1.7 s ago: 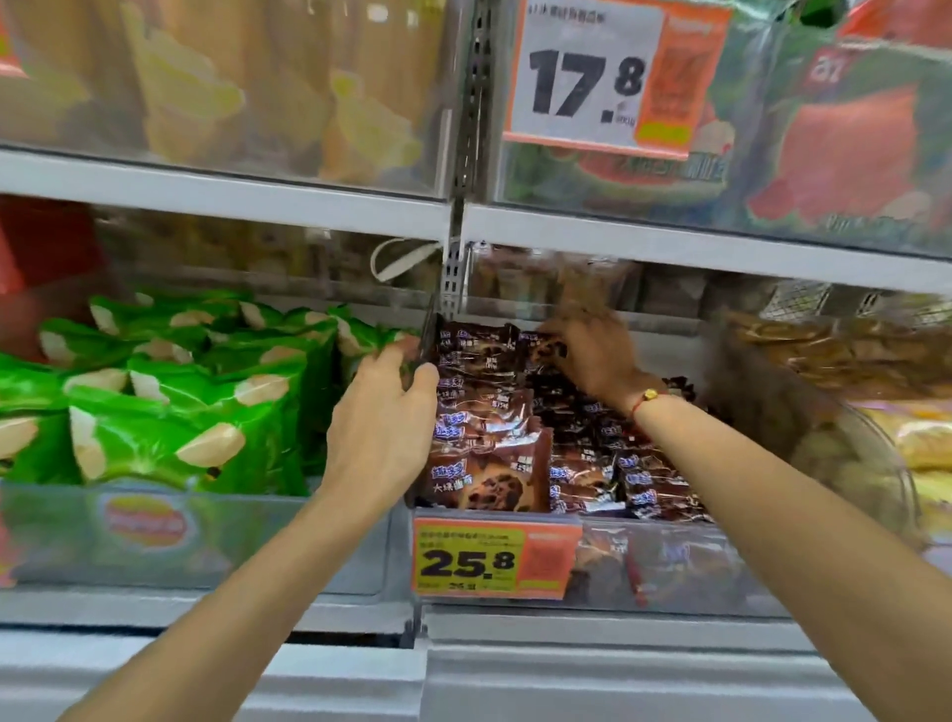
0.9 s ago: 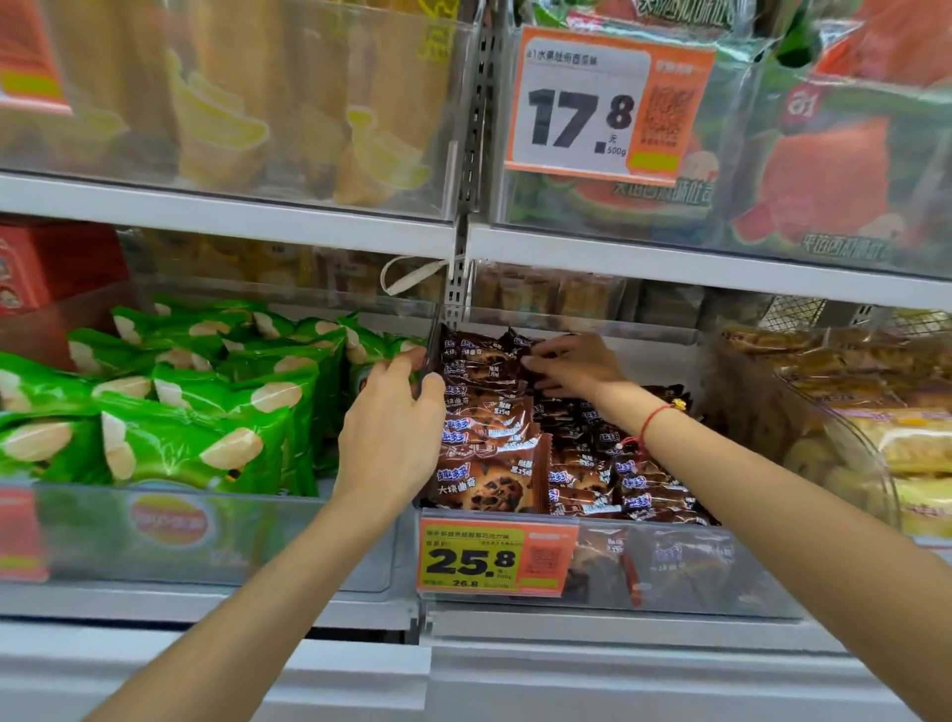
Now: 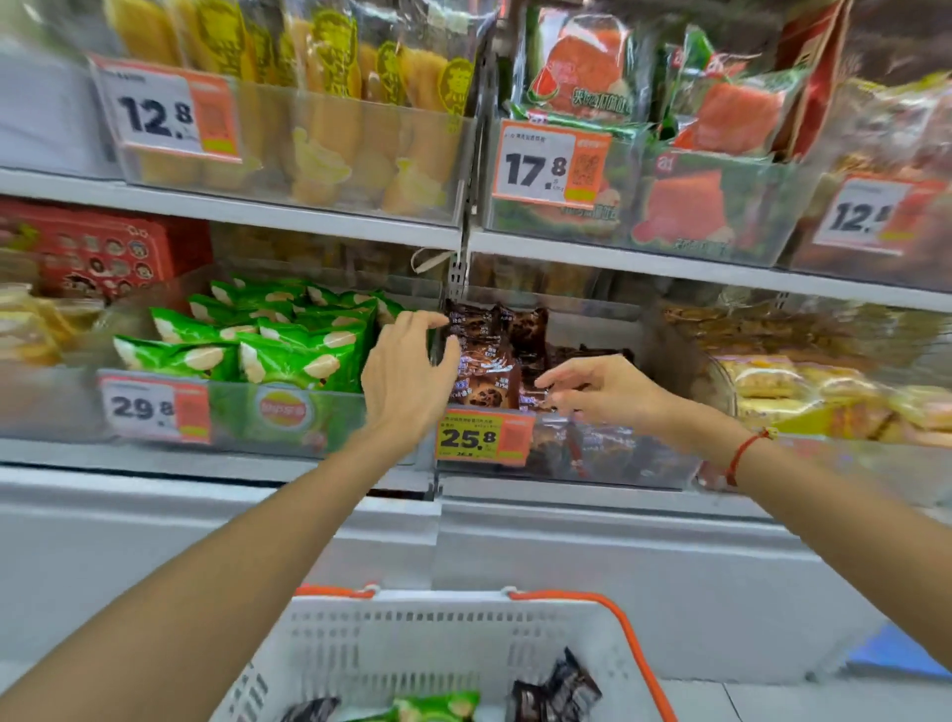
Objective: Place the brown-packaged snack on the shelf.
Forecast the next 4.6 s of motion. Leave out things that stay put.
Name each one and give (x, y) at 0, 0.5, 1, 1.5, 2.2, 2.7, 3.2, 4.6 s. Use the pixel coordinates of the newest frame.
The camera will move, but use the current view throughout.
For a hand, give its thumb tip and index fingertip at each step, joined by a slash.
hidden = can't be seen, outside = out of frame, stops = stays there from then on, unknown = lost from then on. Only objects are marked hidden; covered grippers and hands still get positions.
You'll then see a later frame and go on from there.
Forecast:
brown cookie packet: hidden outside outside outside (458, 616) (545, 385) (544, 336) (516, 334)
left hand: (451, 334)/(447, 322) (419, 688)/(429, 681) outside outside/(412, 720) (449, 602)/(463, 599) (531, 386)/(505, 382) (440, 333)/(440, 317) (441, 336)/(443, 317)
right hand: (551, 402)/(534, 390) outside/(466, 720) outside outside (462, 595)/(467, 588) (544, 385)/(544, 370) (554, 331)/(555, 330) (518, 353)/(506, 318)

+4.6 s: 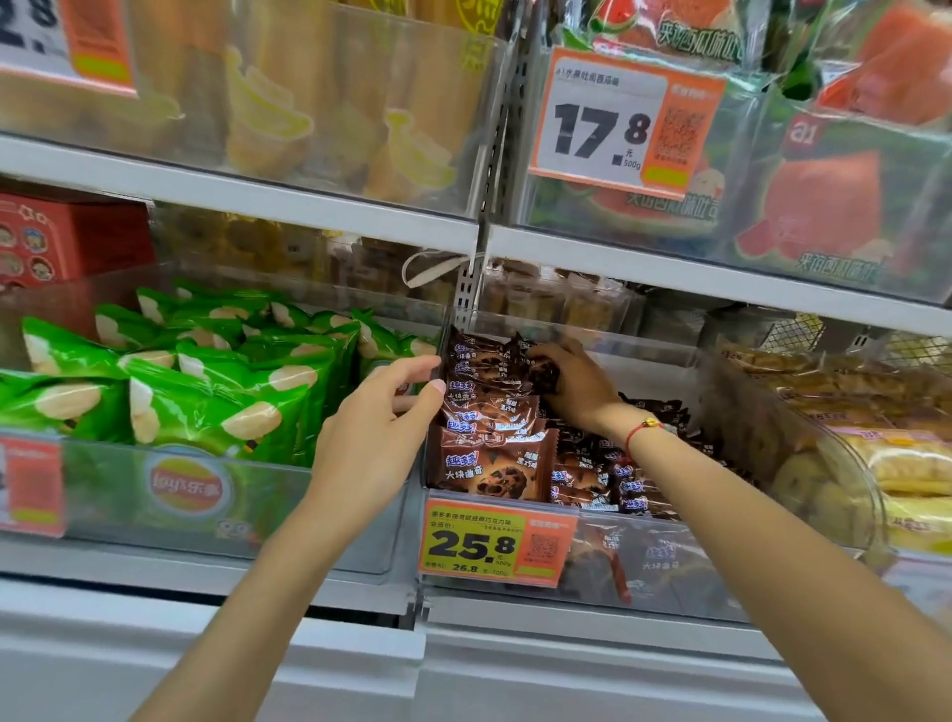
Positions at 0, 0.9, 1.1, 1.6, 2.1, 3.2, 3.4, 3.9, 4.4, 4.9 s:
brown cookie packet: hidden outside outside outside outside outside outside (636, 430) (560, 383) (552, 384)
left hand: (439, 376)/(444, 348) outside outside outside outside outside/(604, 717) (588, 673)/(582, 663) (431, 417)/(420, 375) (439, 412)/(436, 375) (441, 417)/(435, 377)
right hand: (540, 397)/(526, 351) outside outside outside outside outside/(645, 607) outside/(629, 669) (658, 440)/(660, 427) (558, 385)/(559, 365) (561, 398)/(532, 361)

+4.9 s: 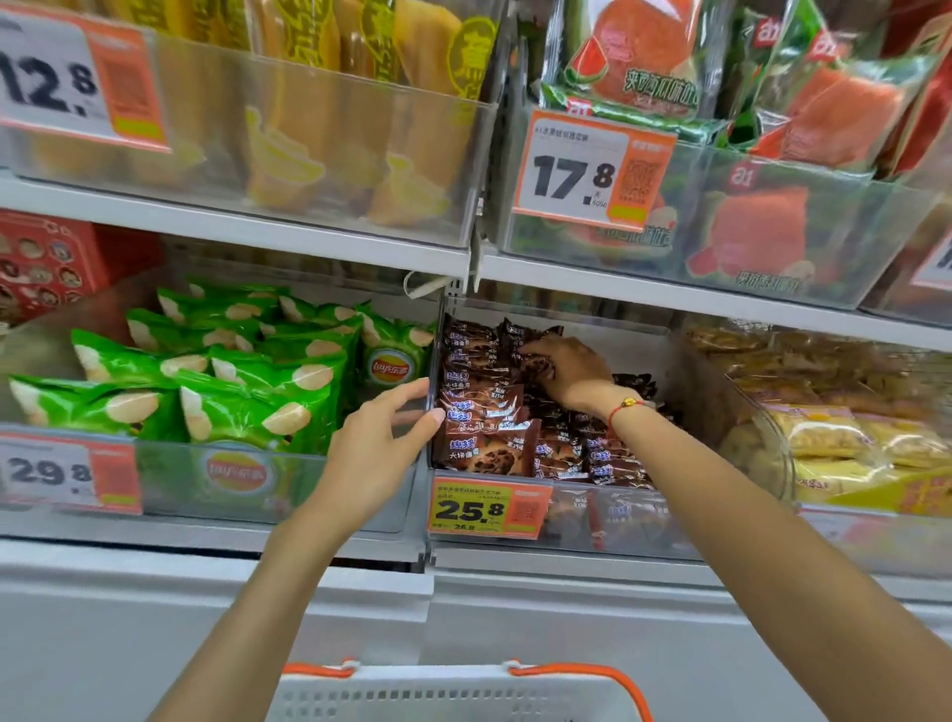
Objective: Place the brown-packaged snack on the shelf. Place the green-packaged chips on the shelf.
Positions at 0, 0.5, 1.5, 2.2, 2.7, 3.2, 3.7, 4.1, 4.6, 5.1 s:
green Lay's chip bag: outside outside outside outside (327, 416) (328, 371) (360, 392) (374, 369) (378, 366) (386, 372)
left hand: (442, 410)/(435, 374) (451, 485)/(460, 463) outside outside/(311, 677) (257, 357)/(272, 342) (297, 384)/(311, 359) (283, 381)/(308, 351) (299, 375)/(306, 349) stops
right hand: (543, 379)/(518, 346) (593, 534)/(575, 511) outside outside/(392, 643) (370, 414)/(401, 355) (353, 384)/(368, 323) (369, 381)/(374, 354) (372, 361)/(363, 320) (378, 365)/(367, 315) (380, 377)/(366, 336)

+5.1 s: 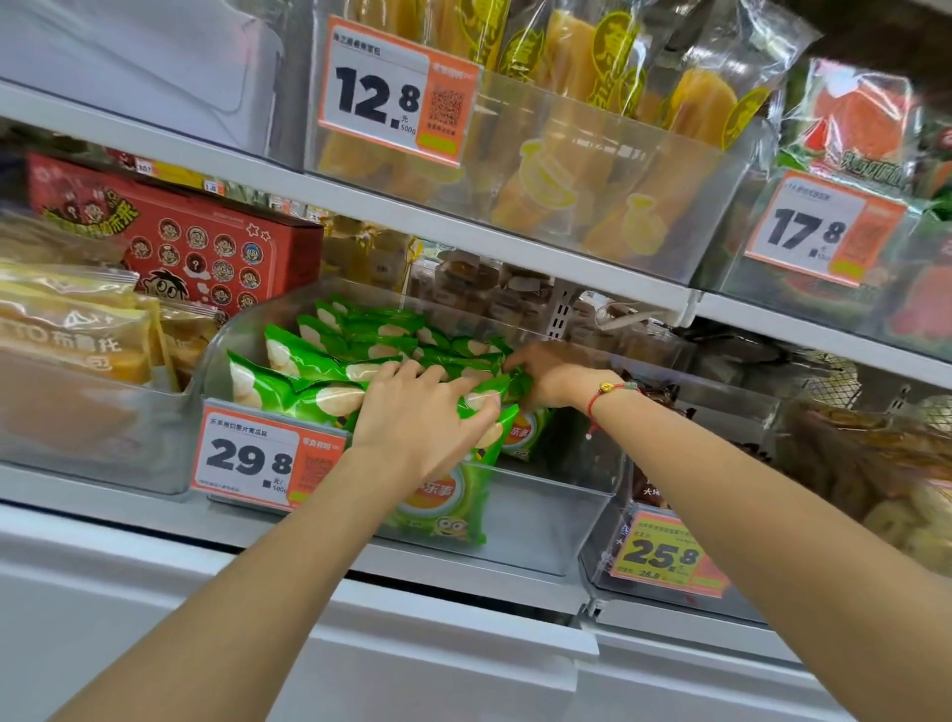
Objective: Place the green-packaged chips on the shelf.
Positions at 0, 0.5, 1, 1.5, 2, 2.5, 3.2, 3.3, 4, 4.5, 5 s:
green Lay's chip bag: outside outside outside outside outside outside (734, 629) (751, 611) (739, 453) (611, 347) (563, 379)
left hand: (495, 394)/(482, 368) (511, 395)/(477, 371) (556, 589)/(537, 589) outside outside outside (686, 597)/(623, 573) (688, 580)/(639, 557) (645, 410)/(580, 395) (501, 439)/(489, 360) (479, 431)/(481, 365)
right hand: (516, 412)/(498, 372) (590, 481)/(565, 430) (608, 693)/(581, 676) outside outside outside (728, 640)/(723, 532) (733, 626)/(741, 517) (706, 498)/(732, 406) (606, 393)/(651, 357) (588, 405)/(594, 351)

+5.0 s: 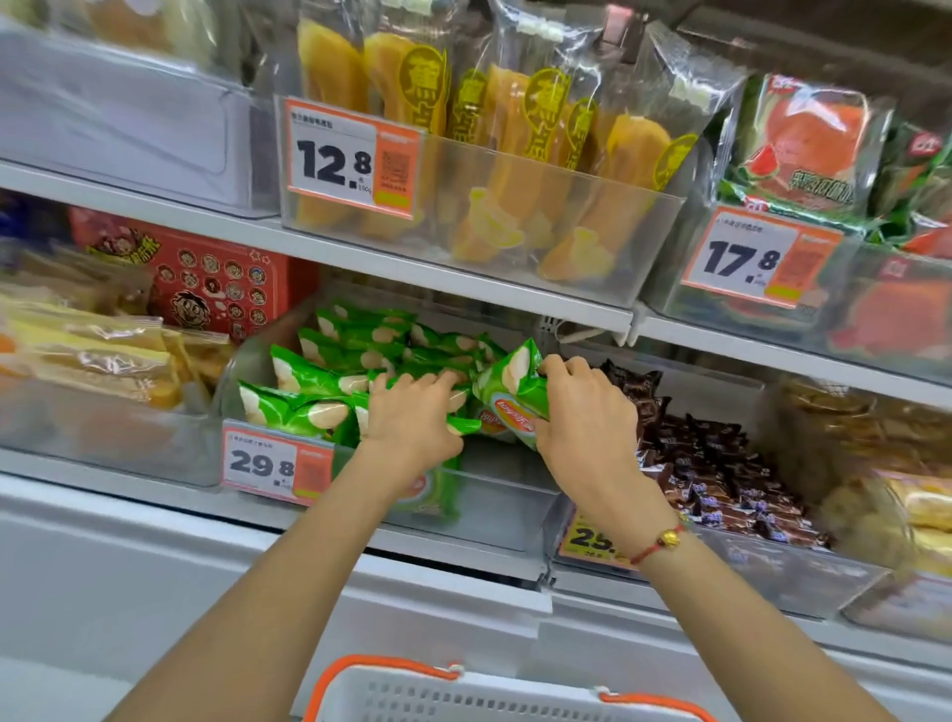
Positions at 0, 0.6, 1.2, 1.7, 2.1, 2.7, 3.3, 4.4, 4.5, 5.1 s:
green Lay's chip bag: (515, 396) (502, 408) (501, 430) stops
green Lay's chip bag: outside outside outside outside outside outside outside (614, 426) (597, 409) (516, 426)
left hand: (453, 432)/(457, 371) (463, 442)/(458, 382) (492, 422)/(465, 377) (474, 532)/(477, 524) outside outside (455, 717)/outside (466, 422)/(459, 387) (461, 436)/(463, 414) (445, 435)/(447, 415)
right hand: (540, 415)/(547, 367) (519, 411)/(507, 364) (495, 425)/(484, 383) (564, 572)/(550, 554) outside outside outside/(477, 688) (610, 445)/(667, 396) (592, 432)/(651, 385) (527, 426)/(546, 375)

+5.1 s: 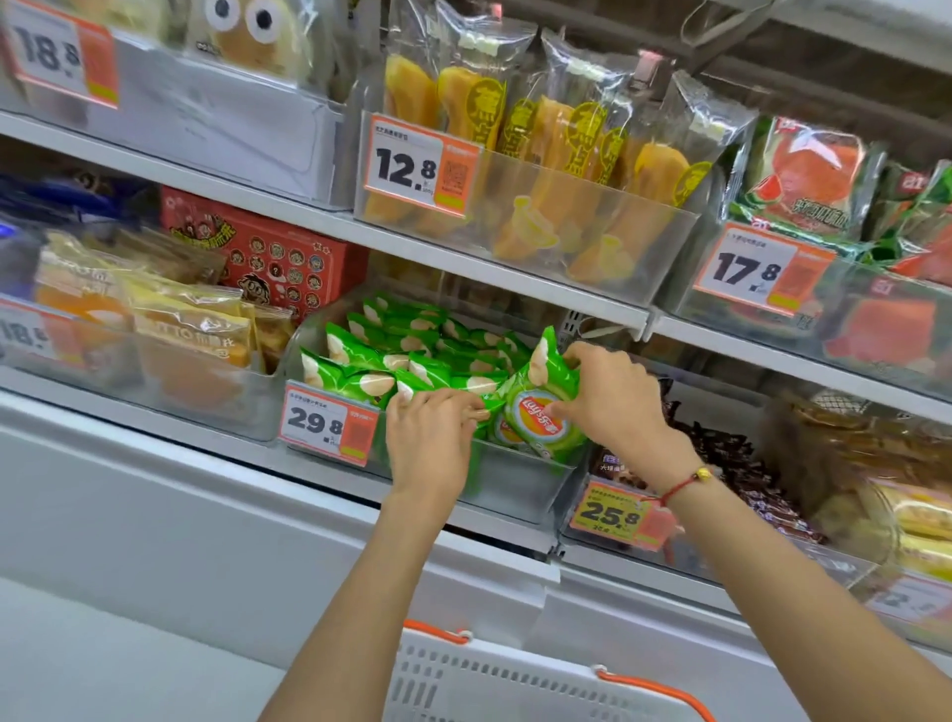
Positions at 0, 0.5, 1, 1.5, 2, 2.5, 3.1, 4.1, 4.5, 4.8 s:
green Lay's chip bag: (538, 405) (525, 414) (515, 440) (519, 452) stops
green Lay's chip bag: outside outside outside outside outside outside (533, 688) (580, 389) (559, 408) (543, 412)
left hand: (475, 409)/(477, 394) (476, 413)/(479, 398) (464, 424)/(484, 392) (508, 491)/(502, 496) outside outside (528, 621)/(502, 626) (471, 416)/(483, 390) (459, 417)/(480, 391) (453, 422)/(479, 380)
right hand: (548, 406)/(568, 363) (534, 416)/(524, 365) (523, 430)/(510, 388) (585, 561)/(578, 546) outside outside (565, 649)/(569, 670) (588, 398)/(610, 356) (566, 406)/(556, 349) (543, 401)/(525, 340)

